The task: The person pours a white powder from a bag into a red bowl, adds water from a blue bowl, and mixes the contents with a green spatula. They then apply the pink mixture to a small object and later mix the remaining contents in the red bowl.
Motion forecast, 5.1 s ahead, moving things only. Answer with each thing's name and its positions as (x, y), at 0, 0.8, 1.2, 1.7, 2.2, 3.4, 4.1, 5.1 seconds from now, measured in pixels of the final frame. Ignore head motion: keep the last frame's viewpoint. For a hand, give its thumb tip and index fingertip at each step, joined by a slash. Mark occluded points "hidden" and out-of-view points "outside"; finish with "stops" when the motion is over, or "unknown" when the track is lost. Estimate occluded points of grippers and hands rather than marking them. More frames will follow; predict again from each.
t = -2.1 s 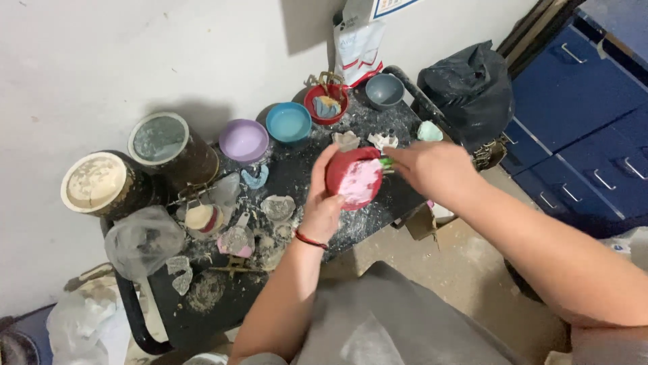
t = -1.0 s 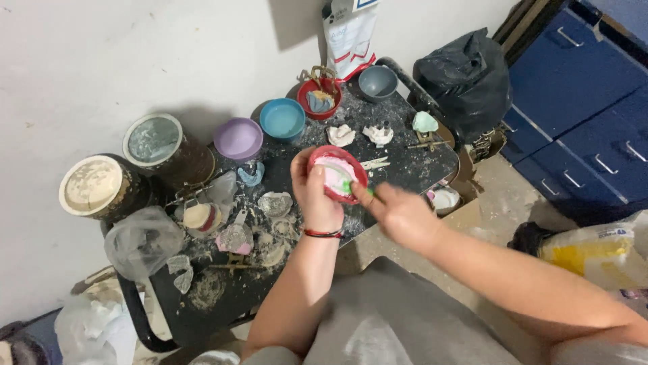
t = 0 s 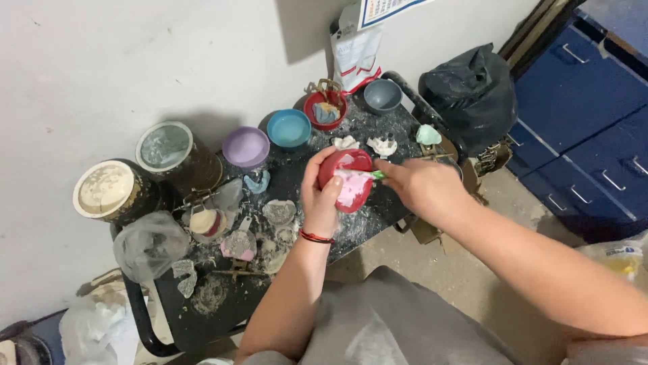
red mixing bowl: (347, 179) (346, 180) (344, 172) (333, 186) (342, 184) (371, 183) (364, 180) (370, 176)
green spatula: (378, 175) (377, 184) (372, 198) (409, 191) (394, 199) (383, 170) (364, 197) (382, 165)
left hand: (344, 178)/(334, 151) (343, 176)/(323, 167) (328, 177)/(314, 160) (305, 169)/(324, 166) (324, 170)/(324, 165) (355, 183)/(359, 153) (350, 165)/(352, 149) (367, 166)/(363, 144)
right hand: (388, 181)/(380, 165) (377, 194)/(378, 183) (378, 208)/(372, 202) (436, 193)/(416, 187) (417, 204)/(412, 207) (410, 183)/(403, 170) (386, 214)/(383, 205) (402, 171)/(403, 162)

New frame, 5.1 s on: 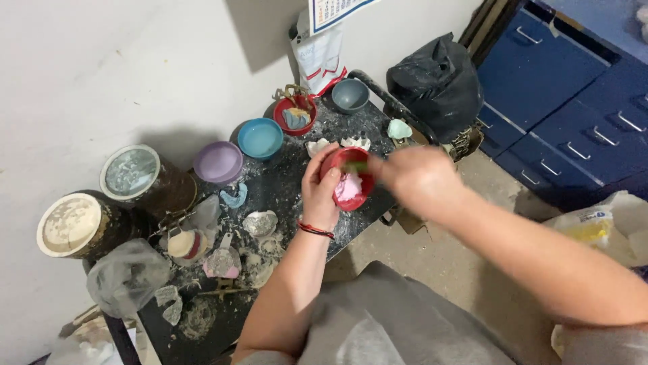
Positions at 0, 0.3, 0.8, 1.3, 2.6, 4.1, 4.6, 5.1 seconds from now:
red mixing bowl: (347, 178) (334, 185) (319, 190) (335, 202) (309, 220) stops
green spatula: (356, 166) (359, 191) (373, 206) (381, 185) (281, 263) (393, 220) (379, 195) (364, 200)
metal dental impression tray: (172, 302) (172, 302) (172, 302) (172, 302) (249, 285) (338, 211) (326, 204) (335, 206)
left hand: (342, 169)/(336, 148) (319, 181)/(316, 157) (293, 193)/(297, 177) (304, 224)/(310, 209) (229, 306)/(235, 305) (337, 214)/(321, 200) (341, 234)/(307, 171) (350, 245)/(328, 178)
right hand: (377, 170)/(377, 161) (368, 209)/(367, 191) (381, 210)/(370, 210) (388, 190)/(400, 205) (262, 277)/(266, 274) (368, 222)/(375, 210) (400, 208)/(380, 179) (380, 216)/(375, 191)

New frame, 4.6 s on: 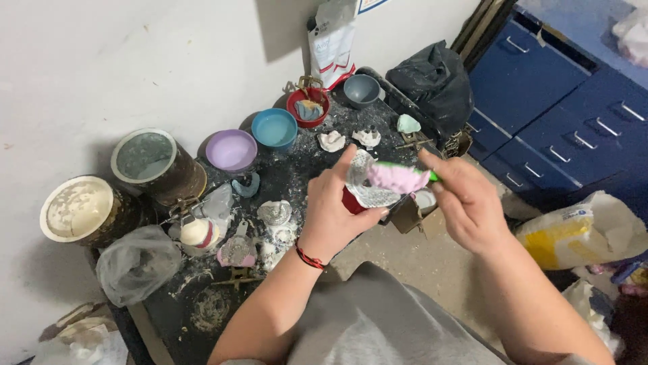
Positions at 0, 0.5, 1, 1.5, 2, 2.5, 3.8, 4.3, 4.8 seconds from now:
green spatula: (420, 172) (399, 181) (399, 182) (397, 177) (382, 165) (365, 161) (370, 149) (381, 149) (364, 159)
metal dental impression tray: (367, 182) (372, 185) (364, 177) (364, 178) (360, 184) (361, 185) (342, 185) (331, 181) (333, 173)
left hand: (382, 211)/(351, 149) (391, 221)/(364, 159) (383, 206)/(353, 149) (383, 208)/(355, 152) (375, 202)/(343, 142) (370, 206)/(341, 154) (363, 222)/(331, 158) (352, 217)/(317, 159) (346, 194)/(317, 159)
right hand: (441, 185)/(423, 157) (413, 197)/(411, 172) (405, 200)/(408, 172) (410, 193)/(410, 169) (420, 167)/(403, 150) (411, 155)/(384, 139) (389, 161)/(380, 140) (417, 152)/(399, 139) (404, 177)/(385, 157)

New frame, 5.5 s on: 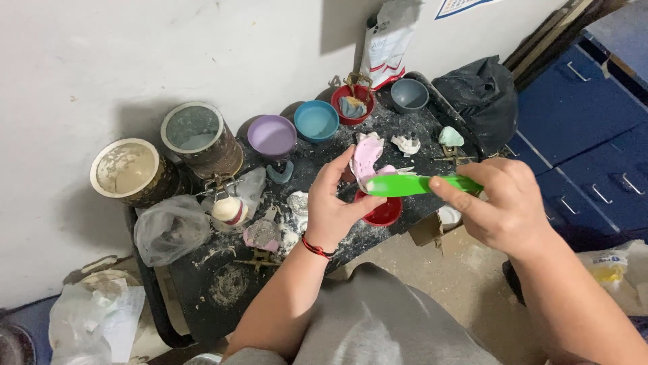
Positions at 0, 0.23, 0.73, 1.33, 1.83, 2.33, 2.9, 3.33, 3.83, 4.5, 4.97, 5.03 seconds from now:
green spatula: (418, 185) (426, 172) (422, 159) (447, 171) (412, 186) (435, 199) (411, 198) (414, 167) (416, 180) (395, 203) (396, 211) (384, 198)
metal dental impression tray: (367, 164) (382, 181) (392, 195) (372, 184) (369, 174) (364, 170) (360, 174) (376, 169) (353, 160) (348, 162) (360, 183) (371, 190)
left hand: (380, 198)/(352, 149) (390, 211)/(368, 156) (402, 238)/(390, 173) (389, 221)/(365, 161) (389, 208)/(357, 157) (381, 200)/(340, 151) (381, 210)/(349, 155) (397, 199)/(361, 151) (374, 186)/(338, 142) (367, 186)/(331, 148) (375, 213)/(344, 160) (384, 223)/(358, 165)
right hand: (461, 186)/(437, 181) (461, 154)/(441, 166) (426, 187)/(432, 161) (457, 197)/(459, 174) (433, 215)/(429, 194) (467, 208)/(448, 199) (441, 212)/(432, 195) (413, 202)/(418, 173) (420, 210)/(419, 182) (405, 220)/(402, 198) (389, 218)/(394, 180) (390, 236)/(402, 169)

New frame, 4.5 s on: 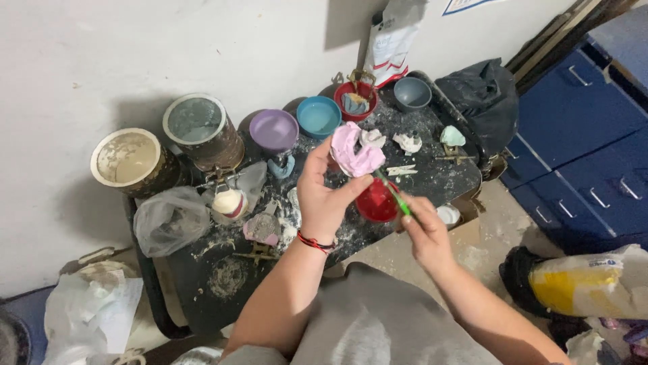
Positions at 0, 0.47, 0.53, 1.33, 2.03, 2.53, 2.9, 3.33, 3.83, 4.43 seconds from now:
green spatula: (397, 197) (398, 205) (386, 192) (386, 192) (386, 192) (386, 192) (386, 192) (389, 197) (384, 197) (381, 197)
metal dental impression tray: (351, 153) (363, 175) (374, 182) (447, 195) (509, 175) (476, 166) (480, 182) (460, 200) (472, 208) (481, 177)
left hand: (370, 177)/(334, 139) (377, 204)/(348, 151) (386, 215)/(362, 156) (437, 242)/(429, 168) (358, 89)/(360, 62) (361, 86)/(361, 62) (373, 177)/(370, 162) (375, 214)/(365, 207) (372, 200)/(363, 177) (354, 70)/(365, 72)
right hand: (406, 214)/(403, 192) (390, 212)/(396, 174) (391, 229)/(405, 163) (449, 242)/(505, 151) (529, 200)/(534, 139) (492, 185)/(502, 135) (501, 204)/(509, 153) (482, 224)/(492, 172) (492, 233)/(502, 181) (500, 194)/(502, 149)

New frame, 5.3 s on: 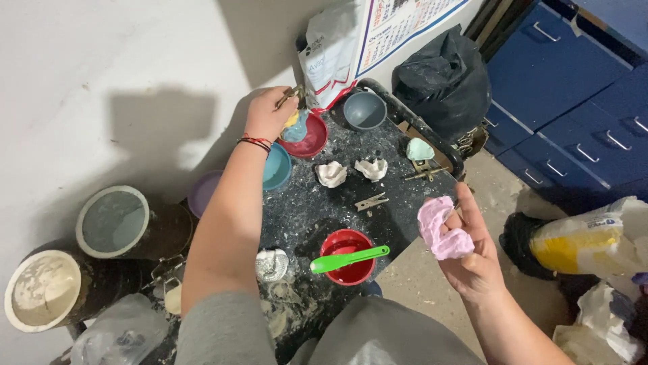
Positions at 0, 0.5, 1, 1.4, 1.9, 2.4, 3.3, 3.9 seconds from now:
metal dental impression tray: (438, 229) (438, 215) (341, 211) (328, 239) (332, 243) (338, 239) (320, 258) (331, 249)
dental model on brass articulator: (292, 118) (288, 115) (305, 204) (304, 231) (304, 241) (308, 242) (294, 256) (299, 260)
left hand: (299, 99)/(294, 99) (281, 95)/(276, 103) (270, 191)/(275, 184) (284, 231)/(271, 199) (284, 243)/(276, 208) (290, 244)/(283, 209) (292, 271)/(273, 236) (297, 274)/(282, 237)
right hand: (468, 262)/(463, 194) (460, 243)/(454, 176) (349, 244)/(321, 178) (343, 265)/(310, 207) (347, 267)/(313, 210) (358, 265)/(320, 213) (363, 246)/(353, 212) (355, 246)/(343, 222)

